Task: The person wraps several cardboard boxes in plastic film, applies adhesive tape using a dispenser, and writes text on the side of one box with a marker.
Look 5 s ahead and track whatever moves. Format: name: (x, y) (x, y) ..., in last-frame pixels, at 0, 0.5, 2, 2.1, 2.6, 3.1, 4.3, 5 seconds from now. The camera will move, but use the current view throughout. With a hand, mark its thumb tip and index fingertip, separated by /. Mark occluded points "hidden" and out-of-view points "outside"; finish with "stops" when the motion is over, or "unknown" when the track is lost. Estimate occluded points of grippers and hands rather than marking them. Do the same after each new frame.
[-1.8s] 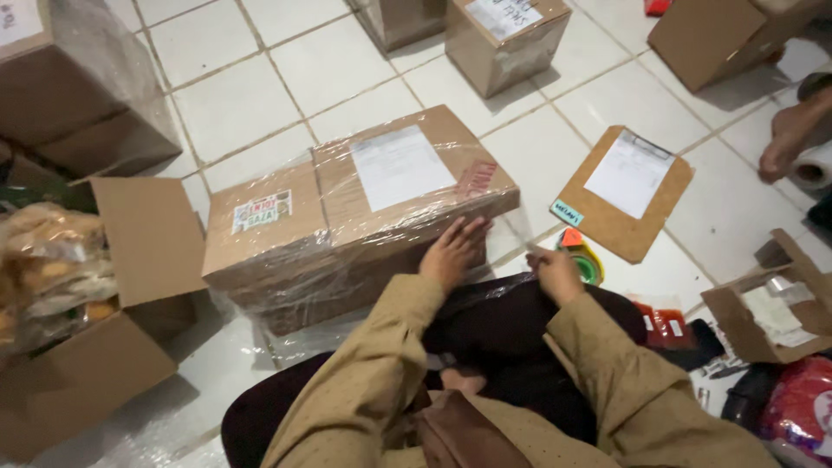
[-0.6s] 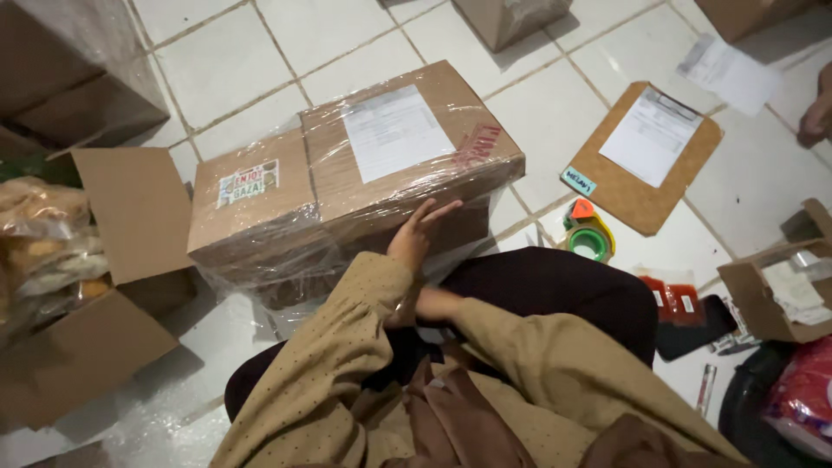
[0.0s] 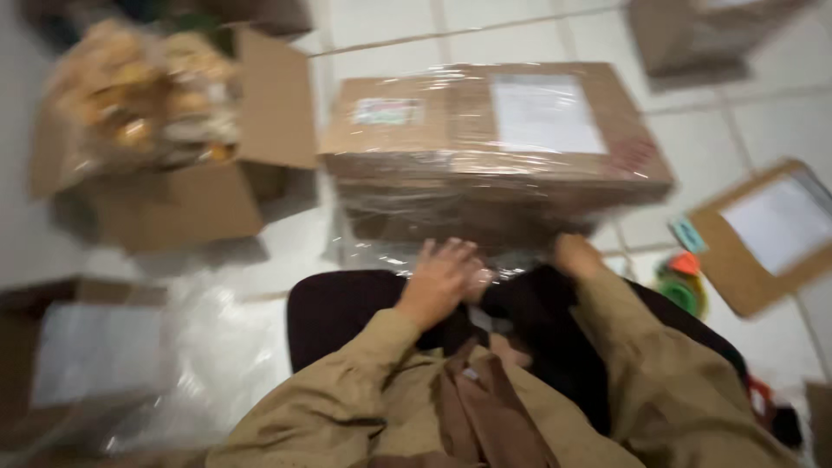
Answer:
left hand: (459, 281)/(473, 257) (313, 228)/(296, 213) (365, 260)/(354, 255) (373, 267)/(364, 262) (401, 258)/(397, 256) (382, 240)/(384, 220) (383, 259)/(383, 253) (397, 270)/(400, 267)
right hand: (534, 248)/(548, 241) (441, 265)/(440, 254) (327, 213)/(325, 209) (323, 214)/(322, 210) (392, 249)/(362, 230) (468, 299)/(453, 284) (434, 304)/(424, 289) (510, 262)/(503, 266)

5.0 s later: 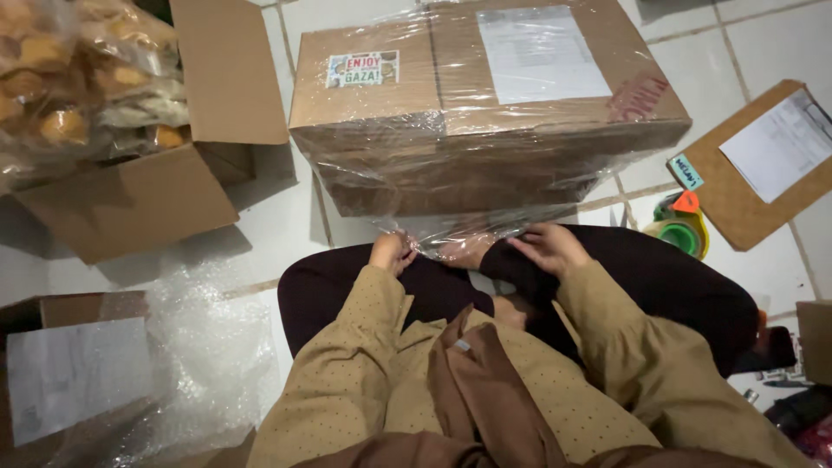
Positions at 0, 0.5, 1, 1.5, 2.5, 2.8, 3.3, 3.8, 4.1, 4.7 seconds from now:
green, yellow and orange tape dispenser: (680, 227) (680, 227) (680, 227) (680, 227) (680, 227) (680, 227) (680, 227) (752, 223) (618, 241) (397, 254)
left hand: (405, 234)/(408, 230) (404, 197)/(410, 195) (404, 196)/(388, 183) (399, 183)/(389, 184) (421, 219)/(425, 210) (550, 253)/(547, 251) (611, 245)/(605, 232) (509, 244)/(502, 240) (493, 240)/(506, 231) (363, 239)/(374, 234)
right hand: (529, 219)/(520, 224) (525, 190)/(519, 191) (486, 224)/(483, 216) (463, 214)/(475, 216) (550, 254)/(562, 250) (568, 174)/(569, 175) (701, 247)/(724, 211) (762, 222)/(778, 210) (631, 258)/(647, 222) (419, 266)/(378, 245)

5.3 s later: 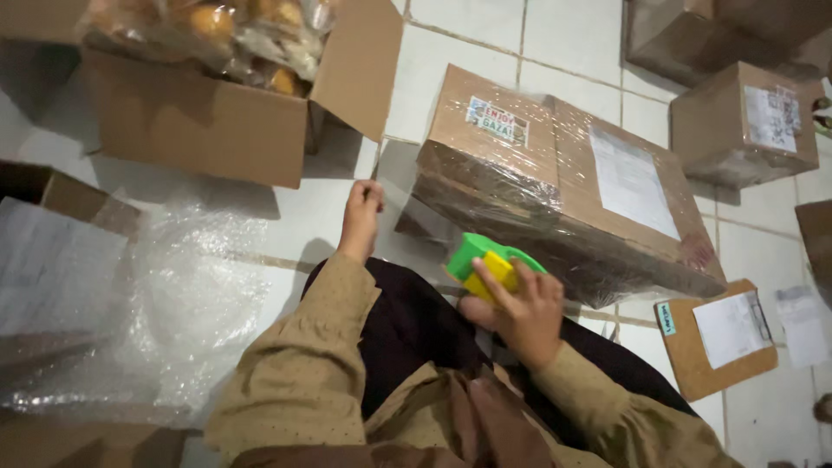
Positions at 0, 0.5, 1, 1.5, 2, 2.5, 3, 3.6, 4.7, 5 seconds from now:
green, yellow and orange tape dispenser: (491, 266) (503, 261) (632, 305) (701, 337) (775, 361) (782, 331) (802, 318) (785, 438) (524, 305) (486, 284)
left hand: (377, 186)/(379, 191) (394, 190)/(367, 166) (459, 250)/(486, 230) (493, 287)/(525, 270) (585, 319)/(611, 307) (651, 346)/(692, 345) (665, 293)/(686, 276) (660, 332)/(682, 325) (368, 229)/(368, 233) (370, 204)/(372, 201)
right hand: (484, 297)/(479, 264) (479, 291)/(484, 255) (634, 329)/(611, 304) (694, 358)/(673, 338) (763, 373)/(746, 350) (765, 347)/(755, 323) (750, 296)/(747, 276) (760, 453)/(806, 437) (511, 323)/(498, 300) (494, 306)/(468, 287)

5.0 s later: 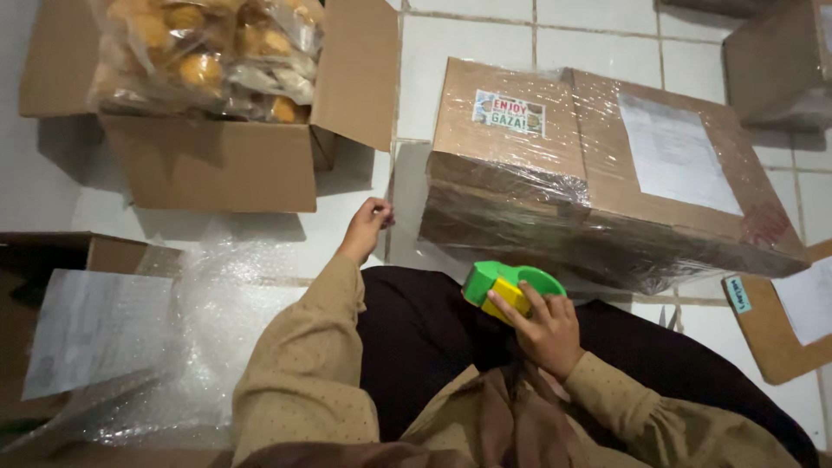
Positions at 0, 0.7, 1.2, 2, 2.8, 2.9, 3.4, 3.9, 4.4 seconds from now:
plastic-wrapped cardboard box bundle with sticker and label: (598, 169) (598, 169) (598, 169) (598, 169) (598, 169) (598, 169) (598, 169) (598, 169) (583, 180)
green, yellow and orange tape dispenser: (510, 291) (644, 305) (631, 302) (711, 317) (723, 279) (709, 290) (746, 410) (755, 402) (755, 402)
left hand: (389, 213)/(391, 210) (401, 237)/(412, 210) (521, 236)/(530, 217) (622, 337)/(645, 326) (664, 288)/(668, 278) (670, 293)/(674, 283) (665, 363)/(674, 353) (529, 277)/(519, 275) (445, 254)/(456, 253)
right hand: (524, 309)/(492, 294) (662, 324)/(632, 302) (674, 329)/(644, 301) (796, 355)/(759, 339) (779, 293)/(787, 276) (784, 322)/(791, 293) (809, 383)/(831, 366) (571, 271)/(567, 266) (599, 280)/(598, 282)

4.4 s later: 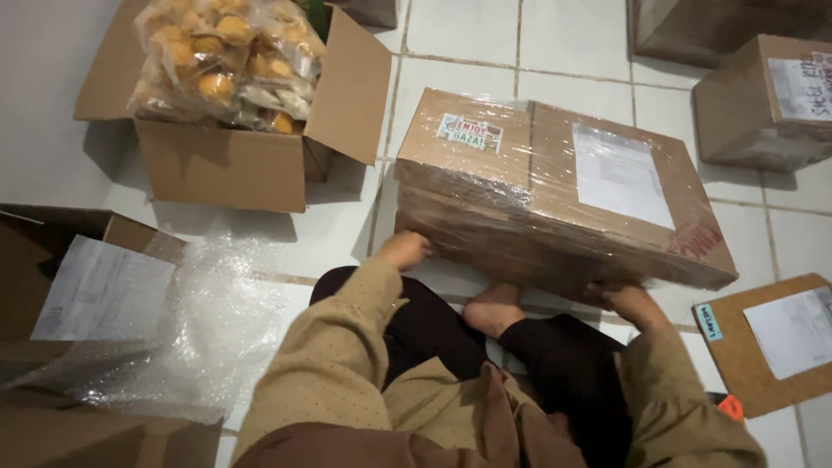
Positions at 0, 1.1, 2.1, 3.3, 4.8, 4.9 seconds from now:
plastic-wrapped cardboard box bundle with sticker and label: (553, 192) (556, 200) (555, 229) (541, 169) (544, 182) (544, 182)
left hand: (425, 257)/(437, 257) (415, 211)/(379, 181) (444, 239)/(430, 223) (432, 124)/(436, 133) (399, 191)/(391, 191) (399, 197)/(391, 195)
right hand: (570, 288)/(571, 291) (686, 290)/(696, 282) (614, 345)/(597, 292) (695, 202)/(684, 214) (678, 408)/(679, 395) (688, 444)/(700, 420)

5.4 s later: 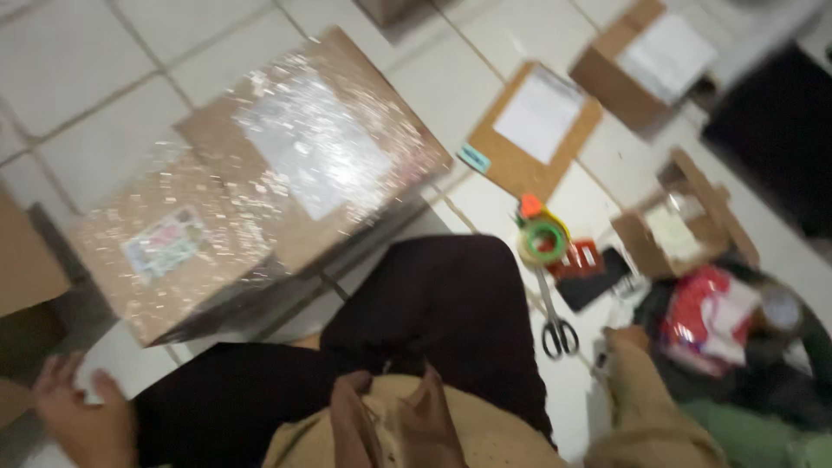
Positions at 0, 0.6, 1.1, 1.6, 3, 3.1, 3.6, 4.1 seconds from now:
white Snowman marker: (603, 360) (220, 245) (181, 175) (197, 163) (178, 136) (175, 144) (161, 150) (230, 140)
left hand: (103, 379)/(74, 364) (270, 288)/(270, 271) (253, 249)/(244, 244) (255, 246)/(274, 255) (437, 314)/(433, 324) (437, 313)/(434, 321) (434, 315)/(446, 310) (428, 327)/(443, 322)
right hand: (642, 312)/(660, 315) (286, 266)/(285, 259) (249, 229)/(251, 216) (245, 213)/(259, 215) (234, 142)/(238, 135) (231, 144)/(232, 141) (220, 148)/(221, 145) (271, 138)/(273, 133)

